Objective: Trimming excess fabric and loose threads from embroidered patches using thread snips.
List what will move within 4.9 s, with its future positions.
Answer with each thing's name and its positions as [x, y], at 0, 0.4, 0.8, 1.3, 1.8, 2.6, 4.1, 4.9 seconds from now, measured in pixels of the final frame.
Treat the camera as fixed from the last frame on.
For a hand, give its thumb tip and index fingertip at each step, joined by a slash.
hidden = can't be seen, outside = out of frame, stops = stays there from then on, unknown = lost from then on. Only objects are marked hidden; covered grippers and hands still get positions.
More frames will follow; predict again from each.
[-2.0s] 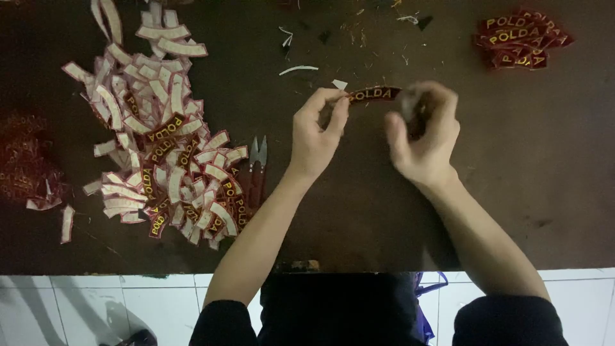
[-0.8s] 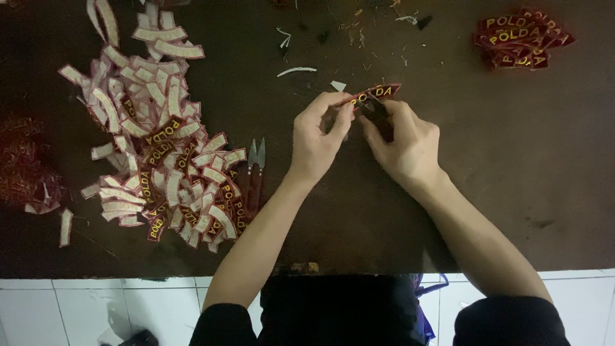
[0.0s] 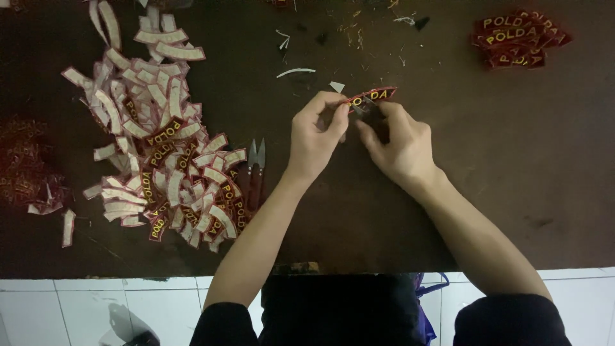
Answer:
dark-handled thread snips: [376, 118] [374, 120] [375, 118] [396, 121] [394, 118] [379, 119] [386, 113] [379, 114]
left hand: [346, 107]/[353, 107] [346, 107]/[353, 106] [346, 108]/[355, 106] [354, 110]/[360, 102] [360, 120]/[365, 117] [348, 107]/[358, 104] [352, 111]/[363, 97] [350, 109]/[357, 104]
right hand: [361, 124]/[378, 111] [364, 121]/[365, 111] [364, 121]/[371, 115] [383, 116]/[387, 106] [377, 114]/[384, 111] [359, 122]/[375, 107] [367, 115]/[383, 102] [366, 116]/[382, 101]

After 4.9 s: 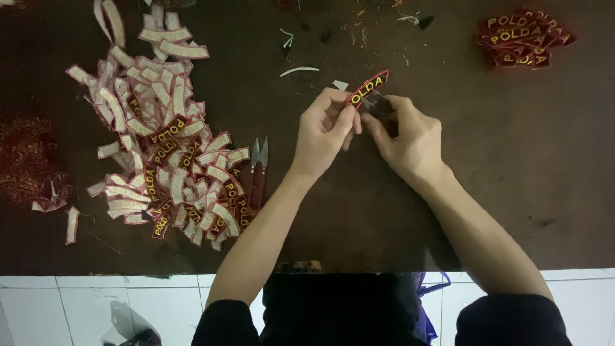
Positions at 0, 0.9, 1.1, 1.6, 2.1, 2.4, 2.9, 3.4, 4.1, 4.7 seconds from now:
maroon POLDA patch: [366, 89] [370, 91] [371, 100] [374, 104] [371, 97] [372, 99] [375, 108] [363, 93] stops
dark-handled thread snips: [382, 112] [395, 116] [397, 118] [393, 122] [402, 118] [398, 119] [397, 119] [394, 116] [386, 115] [380, 115]
left hand: [353, 107]/[361, 103] [352, 105]/[361, 101] [363, 113]/[370, 106] [368, 119]/[371, 113] [353, 106]/[361, 108] [358, 110]/[366, 104] [365, 120]/[370, 116] [347, 103]/[357, 97] stops
right hand: [369, 115]/[385, 100] [373, 119]/[387, 99] [381, 109]/[382, 98] [384, 115]/[384, 112] [386, 111]/[385, 113] [382, 109]/[379, 105] [386, 109]/[384, 113] [376, 115]/[391, 102] [368, 117]/[379, 105] [367, 119]/[375, 107]

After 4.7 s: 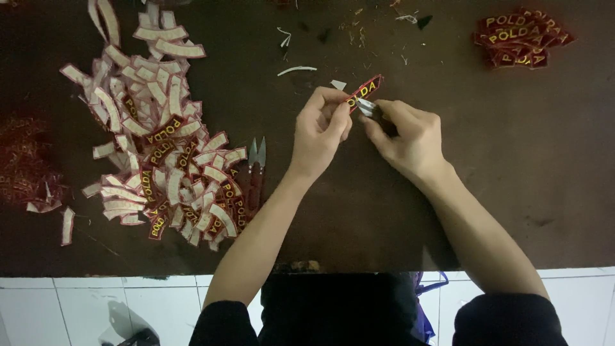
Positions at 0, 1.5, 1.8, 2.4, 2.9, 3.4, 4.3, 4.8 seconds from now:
maroon POLDA patch: [361, 93] [363, 91] [363, 91] [372, 100] [380, 105] [361, 90] stops
dark-handled thread snips: [379, 115] [379, 114] [381, 114] [402, 117] [407, 109] [395, 117] [380, 116] [378, 116]
left hand: [348, 105]/[354, 102] [350, 105]/[355, 102] [349, 105]/[355, 101] [364, 119]/[369, 112] [368, 122]/[371, 115] [347, 102]/[353, 99] [349, 102]/[357, 99] [351, 106]/[359, 102]
right hand: [365, 119]/[374, 107] [367, 117]/[378, 107] [365, 119]/[380, 103] [378, 114]/[377, 110] [384, 117]/[383, 118] [376, 114]/[389, 103] [364, 120]/[375, 104] [368, 118]/[377, 108]

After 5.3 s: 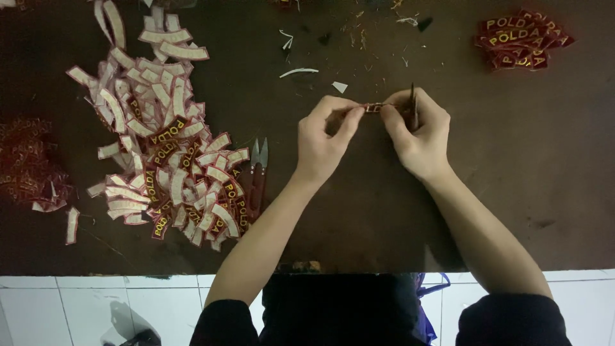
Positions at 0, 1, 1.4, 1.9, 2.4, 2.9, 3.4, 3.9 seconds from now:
maroon POLDA patch: [374, 108] [372, 104] [531, 34] [519, 37] stops
maroon POLDA patch: [168, 133] [168, 133] [168, 133] [168, 133] [253, 122] [357, 109] [377, 99] [361, 94]
dark-handled thread snips: [413, 109] [417, 103] [561, 62] [414, 96] [412, 97] [417, 117] [409, 98] [396, 110]
left hand: [360, 107]/[361, 107] [364, 111]/[358, 114] [364, 115]/[358, 131] [292, 120]/[290, 112] [187, 107]/[180, 113] [339, 107]/[339, 103] [368, 106]/[365, 106] [358, 102]/[357, 99]
right hand: [390, 106]/[387, 104] [389, 101]/[385, 106] [542, 46]/[534, 41] [409, 100]/[409, 78] [401, 98]/[407, 78] [393, 111]/[387, 99] [387, 94]/[384, 98] [369, 112]/[374, 104]

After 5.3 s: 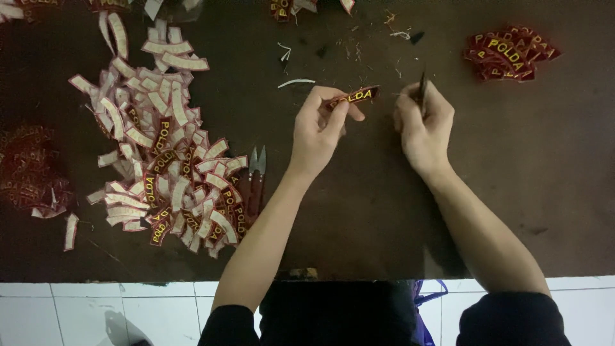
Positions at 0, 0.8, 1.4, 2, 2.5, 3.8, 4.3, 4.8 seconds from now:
maroon POLDA patch: [353, 97] [345, 92] [365, 99] [362, 92] [370, 95] [363, 95] stops
dark-handled thread snips: [423, 95] [383, 112] [411, 101] [375, 114] [376, 115] stops
left hand: [346, 103]/[349, 101] [336, 98]/[341, 92] [344, 106]/[357, 101] [340, 99]/[353, 118] [346, 103]/[359, 111] [342, 104]/[352, 113] [342, 101]/[351, 114] [342, 101]/[352, 107]
right hand: [401, 95]/[394, 107] [368, 115]/[377, 107] [386, 100]/[390, 90] [366, 120]/[379, 105] [359, 122]/[378, 110] [360, 126]/[372, 115] [360, 123]/[374, 116] [364, 122]/[377, 114]

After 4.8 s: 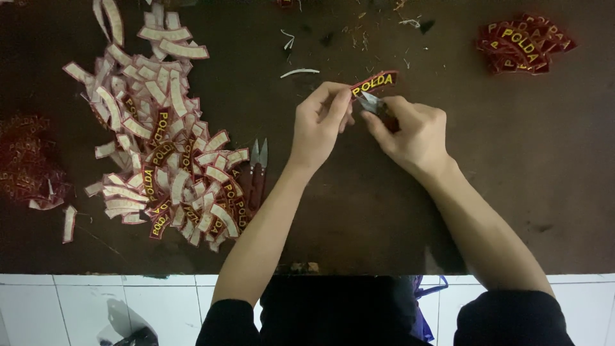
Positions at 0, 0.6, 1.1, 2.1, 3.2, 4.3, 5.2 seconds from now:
dark-handled thread snips: [382, 111] [383, 106] [381, 105] [380, 106] [380, 106] [379, 108] [408, 97]
right hand: [369, 114]/[383, 106] [372, 109]/[387, 106] [369, 110]/[387, 107] [368, 108]/[384, 105] [365, 112]/[383, 109] [366, 111]/[381, 107] [389, 98]/[396, 92]

